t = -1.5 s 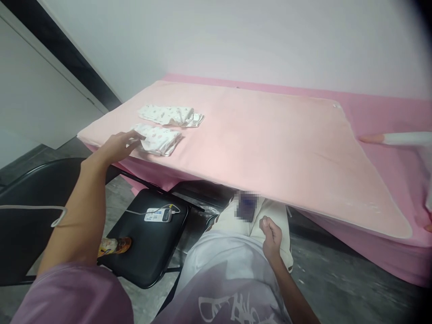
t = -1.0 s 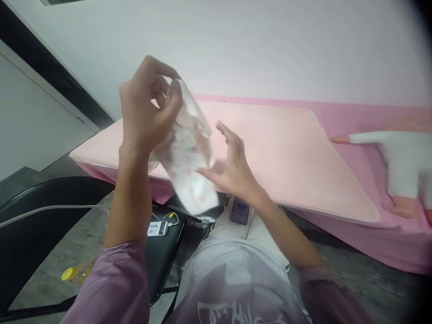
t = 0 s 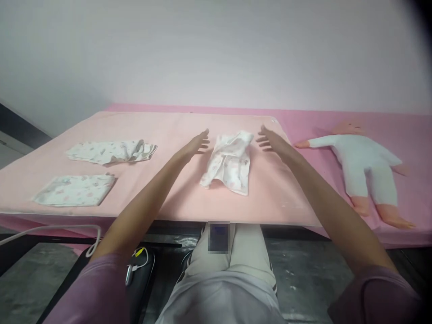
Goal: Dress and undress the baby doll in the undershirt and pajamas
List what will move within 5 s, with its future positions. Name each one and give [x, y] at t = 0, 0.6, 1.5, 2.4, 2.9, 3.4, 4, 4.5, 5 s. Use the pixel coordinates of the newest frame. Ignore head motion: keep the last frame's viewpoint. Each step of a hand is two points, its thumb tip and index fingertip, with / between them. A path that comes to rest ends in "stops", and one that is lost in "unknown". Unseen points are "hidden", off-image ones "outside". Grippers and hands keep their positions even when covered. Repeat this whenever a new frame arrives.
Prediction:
white patterned baby undershirt: [228, 164] [224, 165] [224, 159] [226, 155] [229, 157] [225, 154] [222, 152] [221, 152] [226, 153]
left hand: [212, 130]/[213, 140] [214, 144]/[211, 149] [172, 139]/[172, 140] [235, 141]/[230, 143] [244, 142]/[246, 138] [225, 147]/[220, 147] [204, 133]/[201, 139] [206, 141]/[210, 136] [217, 142]/[213, 133]
right hand: [260, 126]/[257, 136] [243, 153]/[241, 147] [281, 137]/[283, 140] [233, 165]/[238, 169] [262, 165]/[258, 155] [218, 166]/[226, 169] [192, 158]/[189, 159] [202, 161]/[192, 158] [233, 144]/[234, 138]

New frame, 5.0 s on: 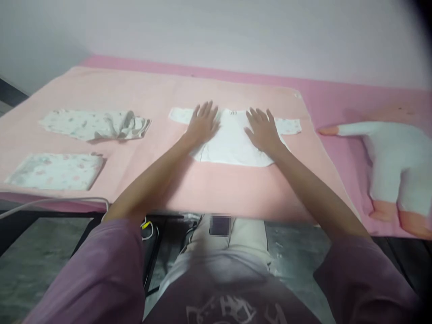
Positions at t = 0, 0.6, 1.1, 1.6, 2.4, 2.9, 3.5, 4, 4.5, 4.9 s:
left hand: [224, 121]/[219, 109] [202, 231]/[206, 229] [210, 216]/[214, 214] unknown
right hand: [244, 127]/[245, 117] [234, 234]/[235, 233] [232, 227]/[230, 231] [223, 228]/[228, 217] [223, 234]/[227, 207] [227, 232]/[226, 208] [222, 236]/[227, 207] [227, 231]/[227, 207] stops

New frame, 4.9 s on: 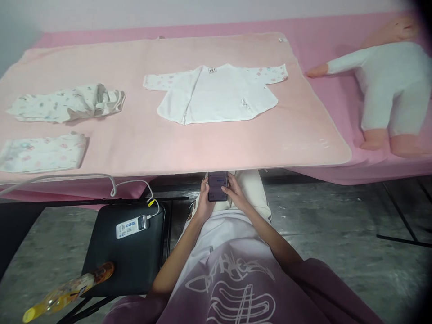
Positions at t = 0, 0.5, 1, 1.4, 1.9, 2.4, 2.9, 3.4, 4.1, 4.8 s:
right hand: [222, 187]/[223, 170] [219, 193]/[223, 170] [222, 190]/[221, 170] [220, 190]/[223, 171] [216, 191]/[222, 170] [215, 194]/[223, 170] [219, 186]/[222, 171] [212, 197]/[223, 171] [222, 187]/[222, 171] [221, 186]/[222, 171]

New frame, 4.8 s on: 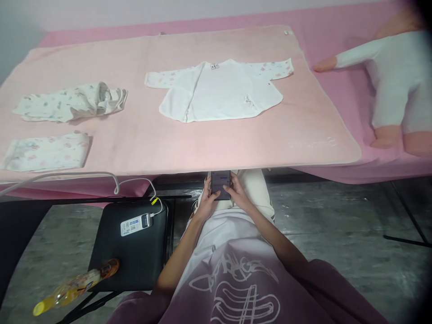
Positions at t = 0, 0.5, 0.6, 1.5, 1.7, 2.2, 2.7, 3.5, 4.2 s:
left hand: [219, 190]/[213, 176] [213, 183]/[212, 176] [213, 184]/[213, 176] [212, 183]/[213, 176] [213, 185]/[213, 176] [218, 190]/[212, 176] [215, 187]/[213, 175] [216, 187]/[213, 176] [219, 190]/[213, 176]

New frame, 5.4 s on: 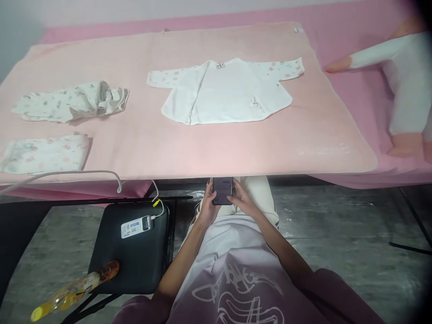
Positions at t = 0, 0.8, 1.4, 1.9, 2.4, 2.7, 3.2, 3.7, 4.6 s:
right hand: [227, 197]/[227, 175] [227, 196]/[227, 175] [228, 190]/[228, 177] [218, 201]/[227, 176] [225, 195]/[227, 177] [226, 194]/[227, 177] [228, 192]/[226, 177] [227, 190]/[227, 175] [220, 196]/[226, 176]

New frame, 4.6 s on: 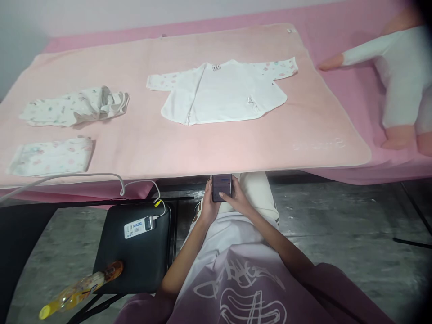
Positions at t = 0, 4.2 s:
baby doll with white body: [410, 67] outside
left hand: [211, 184]/[214, 178] outside/[202, 1]
right hand: [220, 193]/[225, 174] outside

